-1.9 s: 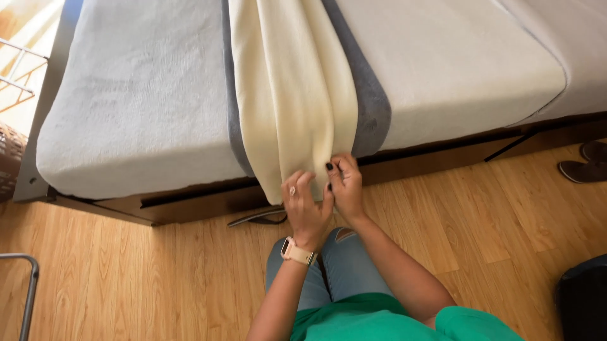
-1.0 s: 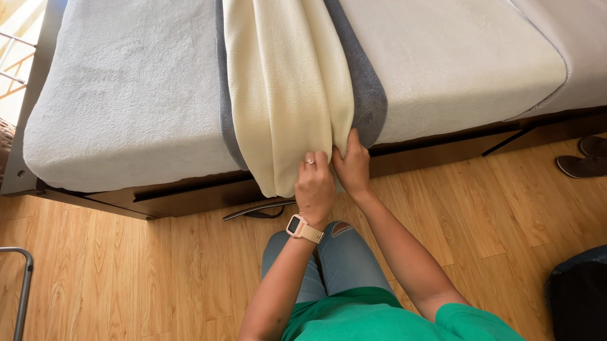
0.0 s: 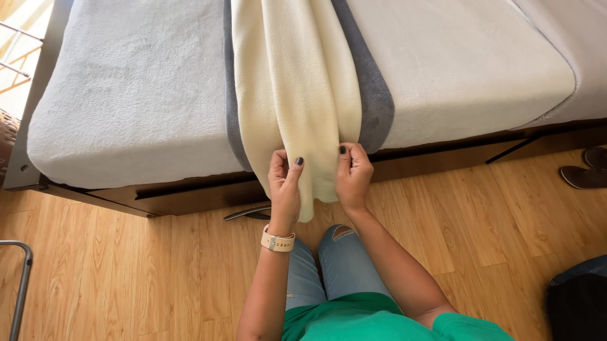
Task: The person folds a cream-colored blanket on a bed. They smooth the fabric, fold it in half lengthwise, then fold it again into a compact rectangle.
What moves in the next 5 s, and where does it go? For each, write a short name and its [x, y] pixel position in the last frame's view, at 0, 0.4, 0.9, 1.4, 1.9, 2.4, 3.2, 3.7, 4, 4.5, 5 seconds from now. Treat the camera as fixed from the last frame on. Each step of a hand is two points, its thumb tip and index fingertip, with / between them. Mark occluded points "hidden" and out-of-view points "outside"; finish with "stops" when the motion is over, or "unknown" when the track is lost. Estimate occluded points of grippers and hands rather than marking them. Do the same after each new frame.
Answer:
cream-colored blanket: [298, 97] [297, 91] [298, 94] [296, 89] [293, 77] [294, 68] [283, 12] [285, 9] [284, 16] [284, 26] [288, 53]
left hand: [298, 158]/[297, 159] [306, 163]/[298, 162] [299, 160]/[303, 155] [297, 160]/[291, 165] [258, 116]/[252, 125] [245, 50]/[241, 75] outside/[251, 5] [255, 9]/[254, 20] [255, 44]/[255, 53] [282, 60]/[268, 59] [281, 35]/[280, 41]
right hand: [344, 146]/[336, 150] [331, 145]/[330, 155] [335, 146]/[333, 147] [293, 156]/[290, 138] [286, 124]/[281, 105] [289, 114]/[279, 94] [259, 88]/[253, 52] [254, 123]/[245, 77] [268, 135]/[244, 92] [316, 37]/[319, 31] [308, 24]/[305, 30]

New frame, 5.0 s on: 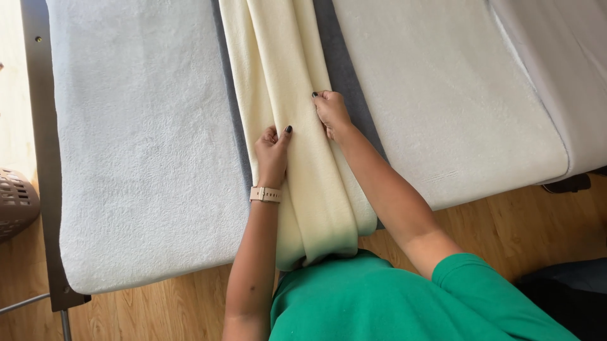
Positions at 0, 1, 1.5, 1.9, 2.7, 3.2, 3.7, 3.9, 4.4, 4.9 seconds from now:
cream-colored blanket: [294, 133] [295, 138] [296, 131] [298, 131] [316, 210] [316, 211] [318, 212] [314, 198] [321, 222] [311, 191]
left hand: [289, 126]/[286, 126] [360, 198]/[345, 166] [368, 210]/[347, 169] [347, 201]/[346, 170] [347, 242]/[326, 235] [325, 260]/[323, 255] [322, 261]/[321, 253] [319, 254]/[320, 247] [331, 270]/[338, 266] [317, 237]/[312, 246]
right hand: [312, 96]/[308, 97] [347, 139]/[355, 144] [357, 145]/[362, 152] [359, 187]/[369, 191] [363, 237]/[375, 229] [370, 229]/[369, 228] [346, 251]/[356, 239] [342, 240]/[342, 241] [358, 262]/[348, 265] [342, 235]/[347, 239]

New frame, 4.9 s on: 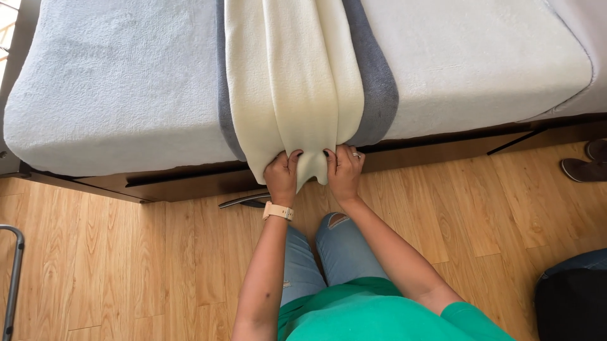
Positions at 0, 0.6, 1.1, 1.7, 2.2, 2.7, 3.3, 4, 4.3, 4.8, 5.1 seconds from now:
cream-colored blanket: [294, 89] [296, 88] [293, 90] [294, 89] [297, 93] [298, 91] [293, 89] [303, 88] [302, 91] [303, 97] [302, 92]
left hand: [297, 149]/[292, 164] [296, 161]/[281, 154] [349, 156]/[338, 121] [338, 153]/[334, 133] [305, 160]/[293, 152] [297, 161]/[299, 155] [259, 123]/[228, 116] [278, 110]/[266, 93] [281, 159]/[273, 137] [304, 182]/[300, 164] [280, 183]/[252, 161]
right hand: [326, 150]/[333, 159] [346, 148]/[355, 137] [335, 149]/[340, 143] [351, 158]/[354, 156] [330, 156]/[327, 152] [299, 167]/[289, 166] [290, 149]/[288, 139] [302, 157]/[289, 160] [292, 173]/[281, 169] [332, 148]/[331, 150] [326, 152]/[335, 147]

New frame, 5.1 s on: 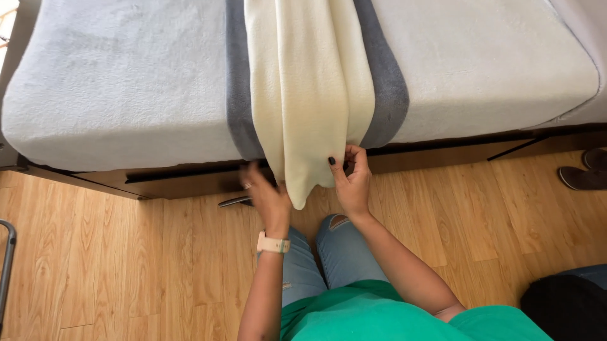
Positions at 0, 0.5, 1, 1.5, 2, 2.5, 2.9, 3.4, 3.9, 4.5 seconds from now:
cream-colored blanket: [309, 93] [311, 101] [307, 95] [310, 97] [309, 90] [312, 107] [308, 102] [309, 93] [309, 87] [311, 82]
left hand: [283, 184]/[255, 161] [307, 166]/[304, 169] [306, 156]/[302, 156] [296, 165]/[294, 173] [309, 158]/[260, 156] [317, 166]/[302, 153] [310, 173]/[303, 160] [293, 158]/[289, 154] [279, 165]/[266, 165] [316, 150]/[337, 144]
right hand: [332, 155]/[341, 150] [355, 157]/[344, 159] [335, 154]/[331, 153] [326, 159]/[331, 165] [334, 153]/[376, 137] [330, 155]/[335, 149] [329, 164]/[330, 159] [327, 152]/[334, 166] [330, 155]/[335, 164] [339, 175]/[346, 169]

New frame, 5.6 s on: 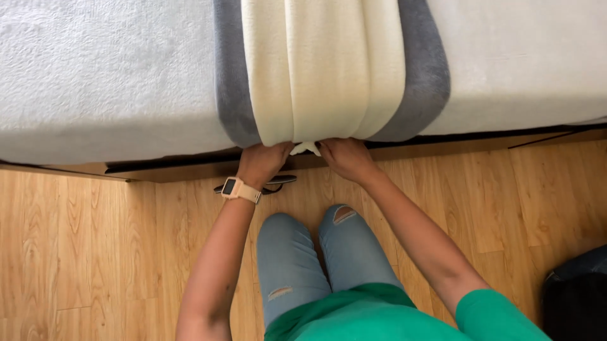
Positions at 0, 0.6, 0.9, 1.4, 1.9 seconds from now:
cream-colored blanket: [323, 74] [316, 64] [317, 53] [312, 60] [312, 40]
left hand: [284, 141]/[293, 134] [288, 140]/[287, 141] [281, 150]/[285, 146] [293, 149]/[289, 145] [295, 161]/[294, 147]
right hand: [321, 144]/[322, 149] [308, 151]/[313, 140] [339, 160]/[329, 146] [335, 154]/[336, 143] [324, 172]/[312, 148]

